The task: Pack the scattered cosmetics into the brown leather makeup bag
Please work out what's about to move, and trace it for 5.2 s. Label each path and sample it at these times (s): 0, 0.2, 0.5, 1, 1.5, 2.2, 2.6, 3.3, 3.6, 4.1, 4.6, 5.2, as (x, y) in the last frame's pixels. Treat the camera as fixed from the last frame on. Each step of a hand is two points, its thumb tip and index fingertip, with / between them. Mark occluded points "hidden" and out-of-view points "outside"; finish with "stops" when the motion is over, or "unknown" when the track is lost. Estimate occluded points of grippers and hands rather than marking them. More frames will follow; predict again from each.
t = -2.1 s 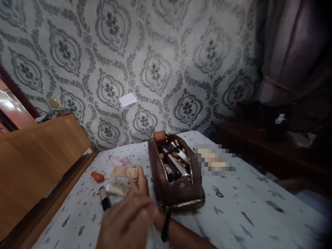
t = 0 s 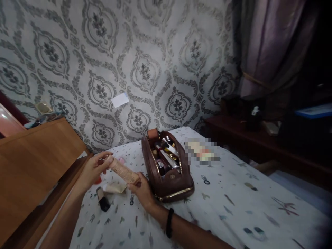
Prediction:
peach cosmetic tube: (123, 172) (119, 155) (124, 133) (147, 123) (150, 134) (154, 140) (154, 139) (157, 140) stops
left hand: (113, 158)/(114, 154) (112, 145)/(112, 138) (113, 125)/(113, 116) (140, 115)/(142, 112) (146, 125)/(154, 127) (153, 134)/(160, 137) (153, 135)/(160, 134) (157, 141)/(160, 140) (158, 142)/(161, 139) (157, 143)/(161, 140) (157, 145)/(161, 142) (157, 144)/(163, 136)
right hand: (128, 185)/(132, 178) (130, 181)/(135, 173) (131, 178)/(134, 177) (132, 177)/(133, 180) stops

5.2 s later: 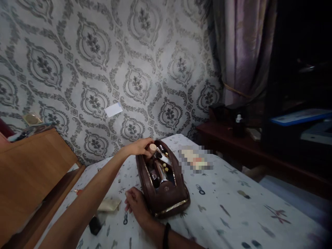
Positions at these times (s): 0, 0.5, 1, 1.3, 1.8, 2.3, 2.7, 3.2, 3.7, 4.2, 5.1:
left hand: (150, 155)/(156, 145) (125, 165)/(127, 160) (89, 198)/(93, 195) (97, 205)/(100, 196) (101, 214)/(103, 201) (103, 212)/(102, 205) (103, 210)/(104, 204) (105, 213)/(105, 203) (91, 200)/(93, 199) (103, 215)/(101, 207) (77, 188)/(76, 190)
right hand: (125, 191)/(126, 197) (124, 190)/(126, 198) (121, 198)/(122, 202) (120, 205)/(119, 205) (119, 206)/(118, 202) (119, 207)/(118, 203) (123, 210)/(119, 205) (125, 211)/(119, 205) (124, 209)/(118, 206) stops

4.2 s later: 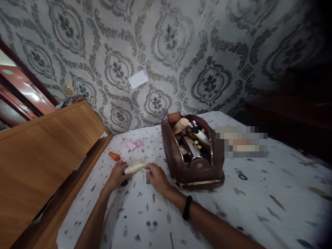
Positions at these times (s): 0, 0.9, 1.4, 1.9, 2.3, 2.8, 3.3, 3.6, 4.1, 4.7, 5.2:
small orange tube: (114, 156) (114, 156) (115, 156) (135, 156) (141, 162) (142, 158) (142, 155) (146, 141) (171, 124) (176, 135) (174, 140)
left hand: (131, 174)/(129, 167) (109, 150)/(108, 152) (111, 150)/(110, 151) (132, 147)/(130, 148) (138, 152)/(135, 153) (139, 151)/(136, 152) (141, 146)/(139, 147) (143, 131)/(140, 132) (169, 111)/(165, 113) (177, 123)/(175, 125) (176, 130)/(173, 130)
right hand: (148, 173)/(144, 170) (148, 173)/(144, 171) (150, 176)/(144, 171) (147, 172)/(147, 159) (146, 172)/(145, 162) (147, 166)/(147, 158) (147, 164)/(148, 157) (146, 164)/(148, 158) (148, 165)/(147, 162) stops

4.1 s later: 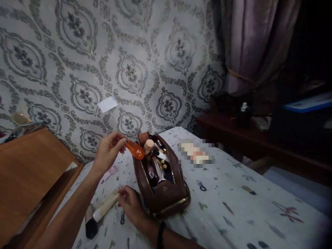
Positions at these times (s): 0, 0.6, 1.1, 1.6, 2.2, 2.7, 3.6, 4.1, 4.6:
small orange tube: (134, 149) (144, 157) (144, 161) (146, 163) hidden hidden hidden hidden hidden
left hand: (128, 139)/(126, 140) (142, 146)/(140, 148) (143, 152)/(141, 152) (142, 150)/(141, 151) (138, 142)/(140, 145) (131, 145)/(133, 150) (139, 149)/(137, 152) (137, 157)/(138, 155) unknown

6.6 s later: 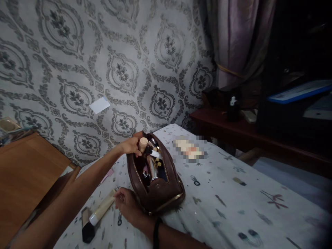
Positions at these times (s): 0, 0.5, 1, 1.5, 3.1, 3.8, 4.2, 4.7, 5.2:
pink cosmetic tube: (103, 177) (103, 177) (103, 177) (103, 177) hidden (93, 181) (94, 203) (99, 206) (100, 206)
silver tube cap: hidden hidden hidden hidden hidden (88, 170) (81, 184) (82, 191) (81, 190)
right hand: (117, 201)/(115, 198) (116, 201)/(116, 198) (116, 201)/(114, 199) (115, 201)/(114, 200) (118, 205)/(114, 203) (108, 204)/(112, 204) (91, 213)/(96, 211) (93, 219)/(99, 217) (99, 208)/(100, 213)

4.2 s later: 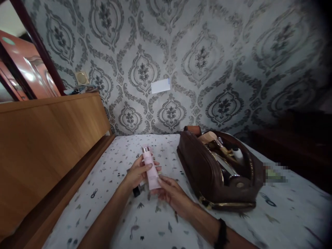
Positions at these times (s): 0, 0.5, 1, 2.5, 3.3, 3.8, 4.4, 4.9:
pink cosmetic tube: (151, 171) (156, 175) (157, 176) (159, 188) (158, 189) (157, 188) (184, 242) (159, 195)
silver tube cap: (145, 149) (145, 155) (144, 155) (145, 169) (145, 170) (139, 167) (143, 173) (145, 169)
left hand: (153, 164)/(152, 155) (149, 161)/(150, 159) (148, 160)/(150, 157) (144, 161)/(145, 169) (146, 168)/(148, 168) (142, 155)/(139, 169) (144, 159)/(145, 175) (143, 157)/(145, 170)
right hand: (157, 178)/(153, 178) (159, 184)/(157, 184) (163, 177)/(157, 181) (158, 195)/(151, 182) (157, 196)/(151, 183) (156, 199)/(150, 183) outside (159, 203)/(149, 192)

